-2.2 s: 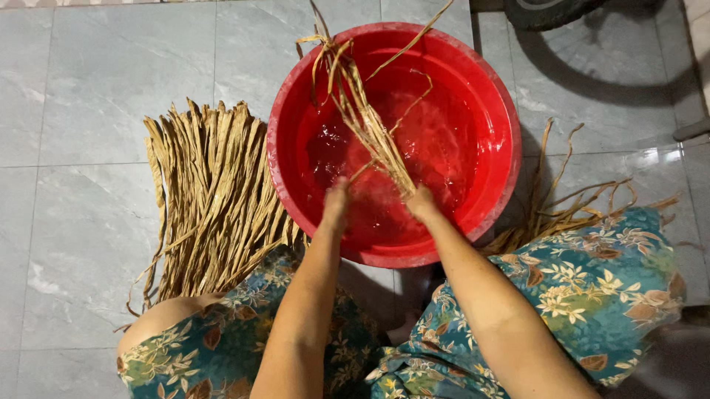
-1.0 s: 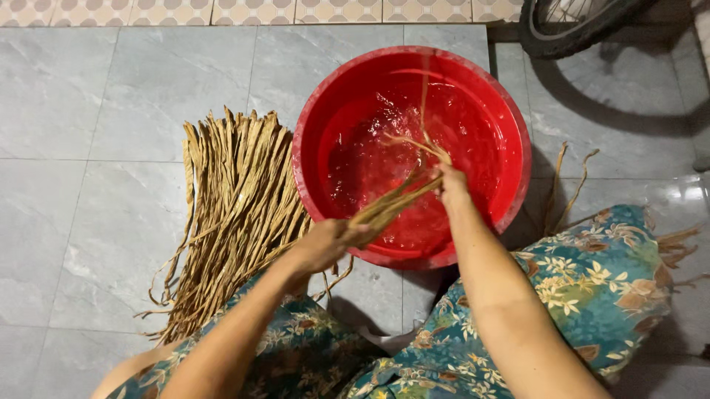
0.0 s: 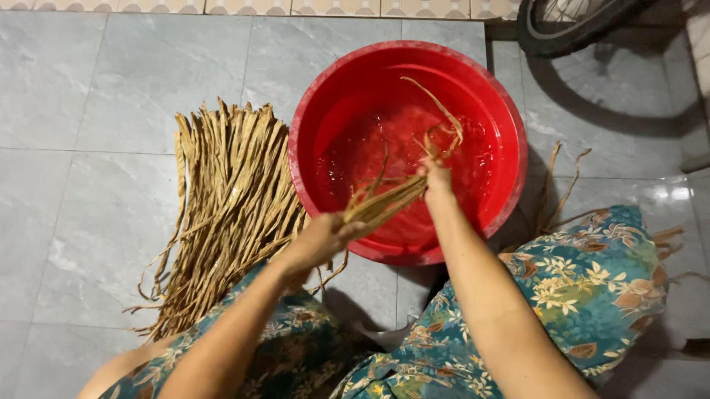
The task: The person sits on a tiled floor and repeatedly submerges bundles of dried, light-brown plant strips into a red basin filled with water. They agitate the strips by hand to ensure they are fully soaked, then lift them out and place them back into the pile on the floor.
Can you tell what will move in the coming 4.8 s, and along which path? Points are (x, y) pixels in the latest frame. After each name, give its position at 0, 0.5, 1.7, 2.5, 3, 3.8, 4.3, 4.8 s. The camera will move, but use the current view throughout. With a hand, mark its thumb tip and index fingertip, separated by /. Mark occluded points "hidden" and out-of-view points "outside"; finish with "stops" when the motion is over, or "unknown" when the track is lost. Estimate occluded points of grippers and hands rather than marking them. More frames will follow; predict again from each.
bundle of dried light-brown plant strips: (394, 199) (342, 122) (354, 149) (340, 147) (383, 208) (355, 178) (392, 156) (386, 195)
left hand: (354, 229)/(359, 234) (306, 161)/(310, 177) (335, 192)/(338, 212) (305, 180)/(310, 201) (349, 231)/(344, 241) (344, 194)/(337, 214) (304, 149)/(309, 140) (356, 199)/(357, 212)
right hand: (425, 151)/(428, 152) (424, 148)/(400, 165) (357, 176)/(336, 183) (387, 154)/(356, 176) (433, 148)/(430, 156) (369, 203)/(365, 140) (385, 180)/(392, 157) (369, 201)/(369, 207)

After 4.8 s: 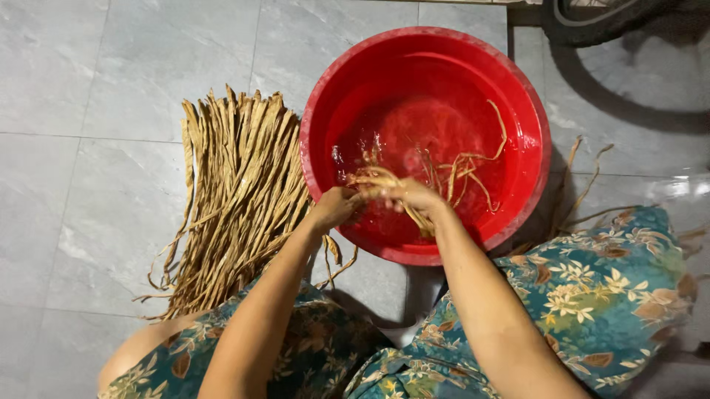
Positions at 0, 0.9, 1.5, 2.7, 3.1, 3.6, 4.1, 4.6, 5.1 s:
bundle of dried light-brown plant strips: (397, 188) (393, 160) (397, 171) (388, 170) (386, 170) (393, 172) (414, 179) (397, 188) (381, 161)
left hand: (367, 193)/(367, 206) (407, 180)/(407, 170) (404, 181)/(405, 186) (387, 184)/(383, 174) (387, 174)/(391, 170) (389, 183)/(389, 191) (409, 194)/(413, 193) (403, 195)/(396, 199) (387, 177)/(392, 180)
right hand: (379, 194)/(379, 200) (409, 152)/(407, 158) (441, 141)/(435, 146) (394, 155)/(391, 163) (484, 132)/(459, 141) (381, 167)/(378, 167) (481, 136)/(455, 138) (393, 170)/(392, 161) (429, 154)/(403, 155)

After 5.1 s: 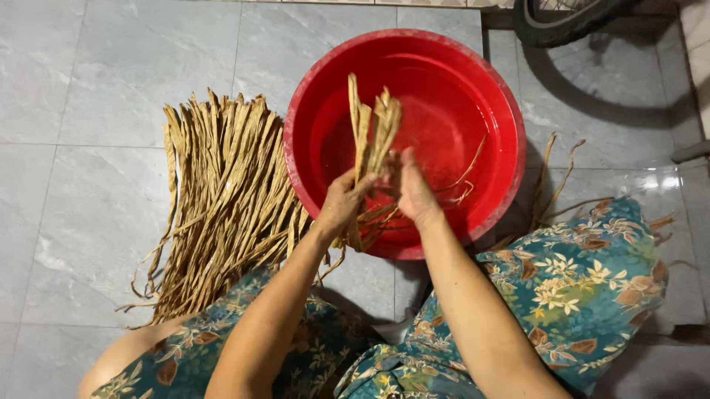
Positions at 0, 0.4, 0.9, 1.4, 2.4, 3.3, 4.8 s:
bundle of dried light-brown plant strips: (366, 161) (384, 181) (409, 192) (400, 186) (340, 146) (345, 128) (347, 131)
left hand: (373, 176)/(378, 179) (375, 189)/(385, 196) (403, 202)/(397, 211) (395, 201)/(394, 214) (345, 153)/(360, 154) (298, 194)/(305, 214) (359, 179)/(371, 184)
right hand: (412, 152)/(387, 154) (386, 163)/(382, 155) (444, 140)/(421, 148) (421, 139)/(414, 145) (398, 148)/(382, 146) (470, 125)/(455, 132) (366, 185)/(358, 185)

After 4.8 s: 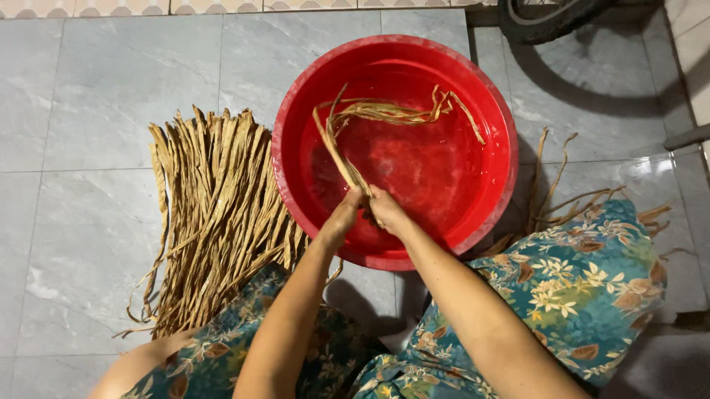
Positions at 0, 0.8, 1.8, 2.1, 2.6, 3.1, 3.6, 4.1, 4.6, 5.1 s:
bundle of dried light-brown plant strips: (338, 139) (366, 130) (609, 76) outside hidden hidden hidden hidden hidden hidden
bundle of dried light-brown plant strips: hidden hidden hidden hidden hidden hidden hidden (211, 202) (268, 176) (307, 70)
left hand: (354, 186)/(366, 190) (365, 206)/(352, 192) (344, 185)/(348, 178) (332, 186)/(335, 179) (258, 165)/(260, 156) (280, 232)/(265, 229) (296, 247)/(291, 245) (224, 212)/(221, 211) (266, 197)/(251, 192) (152, 137)/(137, 118)
right hand: (361, 192)/(353, 192) (389, 193)/(386, 194) outside outside (565, 273)/(571, 263) (519, 96)/(515, 61) (442, 172)/(433, 145) (430, 160)/(418, 138) (326, 177)/(299, 121) (411, 120)/(410, 113)

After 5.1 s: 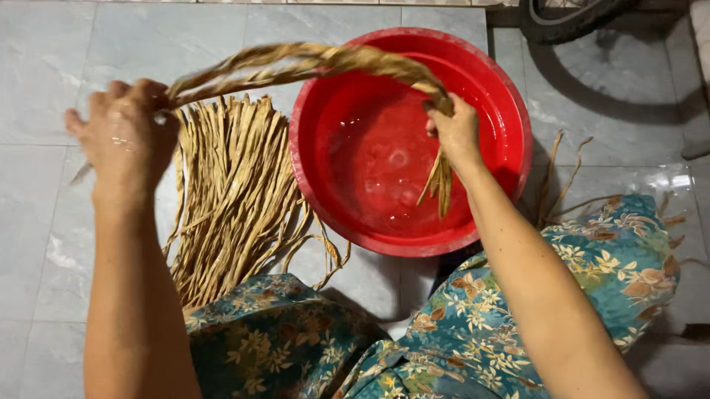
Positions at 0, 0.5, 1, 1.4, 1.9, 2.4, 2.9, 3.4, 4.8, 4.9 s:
bundle of dried light-brown plant strips: (327, 58) (396, 113) (409, 119) (383, 123) (372, 132) (377, 135) (406, 168) (370, 137) (415, 155) (419, 142)
left hand: (176, 113)/(163, 94) (321, 176)/(314, 157) (386, 193)/(382, 197) (380, 163)/(393, 167) (366, 156)/(386, 154) (373, 157)/(391, 159) (406, 210)/(401, 204) (366, 144)/(385, 148) (426, 202)/(413, 202) (422, 189)/(422, 186)
right hand: (425, 113)/(425, 107) (408, 176)/(431, 158) (417, 178)/(417, 177) (380, 159)/(386, 154) (378, 160)/(382, 145) (380, 159)/(379, 150) (403, 175)/(400, 178) (375, 144)/(368, 152) (410, 131)/(400, 128) (411, 128)/(406, 128)

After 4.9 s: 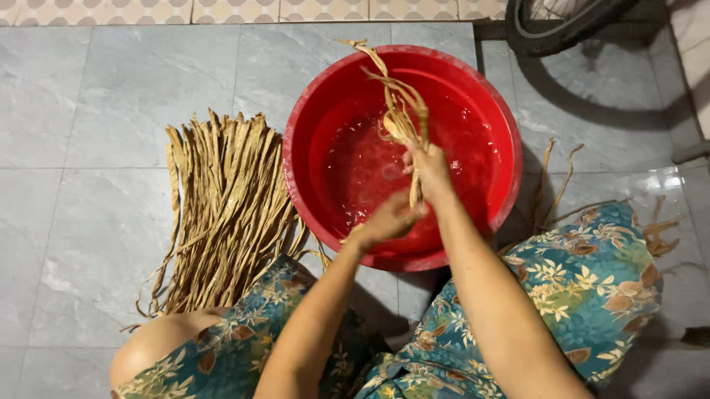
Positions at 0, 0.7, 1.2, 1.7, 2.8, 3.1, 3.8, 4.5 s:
bundle of dried light-brown plant strips: (413, 155) (357, 180) (377, 174) (411, 178) (380, 169) (360, 174) (414, 185) (353, 159)
left hand: (418, 202)/(417, 198) (350, 158)/(377, 163) (382, 167)/(389, 187) (409, 190)/(408, 214) (391, 172)/(395, 183) (364, 174)/(378, 179) (407, 208)/(411, 229) (356, 159)/(365, 149)
right hand: (405, 141)/(400, 141) (361, 172)/(358, 159) (383, 157)/(376, 171) (418, 118)/(412, 117) (441, 77)/(433, 90) (458, 70)/(434, 95) (430, 101)/(427, 108) (369, 209)/(358, 191)

